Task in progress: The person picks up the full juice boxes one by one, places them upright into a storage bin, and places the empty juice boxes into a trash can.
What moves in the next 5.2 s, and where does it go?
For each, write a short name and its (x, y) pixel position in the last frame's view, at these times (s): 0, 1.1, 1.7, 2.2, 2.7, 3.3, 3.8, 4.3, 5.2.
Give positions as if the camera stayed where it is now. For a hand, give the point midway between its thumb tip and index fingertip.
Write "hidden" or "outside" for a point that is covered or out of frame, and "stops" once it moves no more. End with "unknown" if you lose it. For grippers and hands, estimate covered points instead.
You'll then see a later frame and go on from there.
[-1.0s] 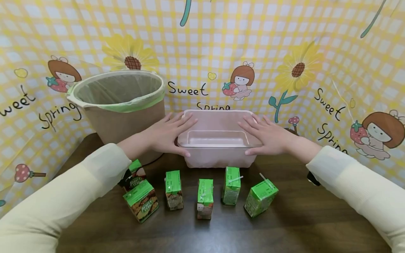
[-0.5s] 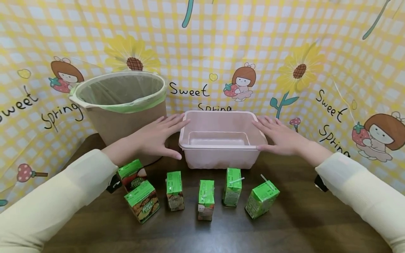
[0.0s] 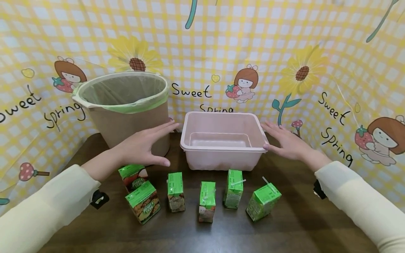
green pineapple juice box: (144, 203) (144, 203) (144, 203) (144, 203) (144, 204) (145, 205) (143, 202) (141, 194) (154, 160)
left hand: (169, 144) (139, 180) (141, 194) (142, 194) (142, 197) (143, 196) (140, 193) (137, 184) (151, 148)

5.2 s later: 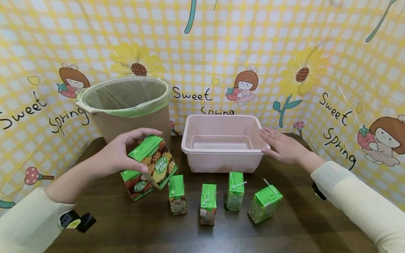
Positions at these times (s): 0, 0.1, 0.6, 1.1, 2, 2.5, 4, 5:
green pineapple juice box: (154, 162) (159, 157) (183, 142) (199, 132) (225, 128) (238, 132) (246, 140) (245, 141)
left hand: (151, 150) (156, 145) (181, 130) (199, 119) (227, 118) (239, 123) (245, 138) (241, 141)

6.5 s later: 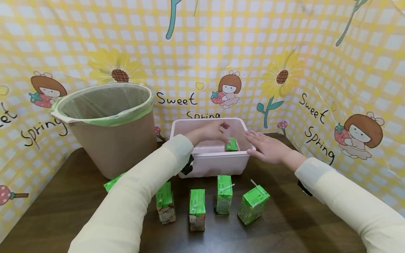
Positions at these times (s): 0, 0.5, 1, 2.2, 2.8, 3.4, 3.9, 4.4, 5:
left hand: (223, 133) (219, 130) (213, 128) (174, 155) (163, 178) (160, 191) (163, 193) stops

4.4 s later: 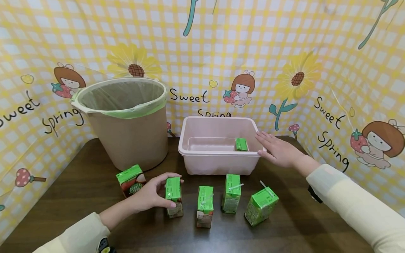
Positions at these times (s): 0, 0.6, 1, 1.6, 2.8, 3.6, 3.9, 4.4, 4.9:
green-topped juice box: (174, 197) (174, 197) (173, 191) (176, 171) (204, 126) (220, 129) (220, 132) (223, 135) (225, 138)
left hand: (173, 188) (173, 188) (173, 182) (174, 161) (201, 115) (217, 119) (218, 122) (220, 128) (223, 135)

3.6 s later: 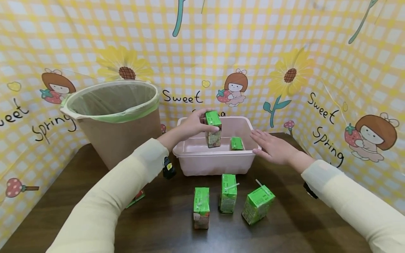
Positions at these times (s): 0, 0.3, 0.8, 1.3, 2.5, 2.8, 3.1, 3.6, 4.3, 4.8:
green-topped juice box: (213, 129) (214, 132) (217, 135) (220, 137) (224, 142) (224, 143) stops
left hand: (211, 120) (211, 122) (214, 128) (217, 135) (219, 143) (218, 144) (218, 145) (216, 144) (216, 139) (209, 132)

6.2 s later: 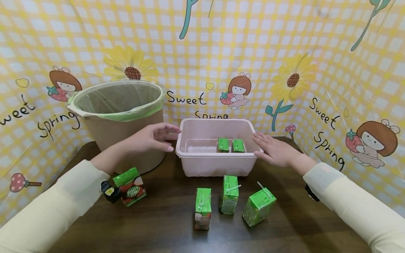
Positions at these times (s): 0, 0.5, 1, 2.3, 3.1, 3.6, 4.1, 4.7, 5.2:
green and red apple juice box: (130, 187) (130, 187) (130, 187) (128, 188) (129, 187) (129, 188) (133, 186) (139, 174) (152, 165)
left hand: (171, 139) (146, 153) (127, 166) (127, 177) (127, 178) (126, 179) (127, 176) (133, 164) (143, 155)

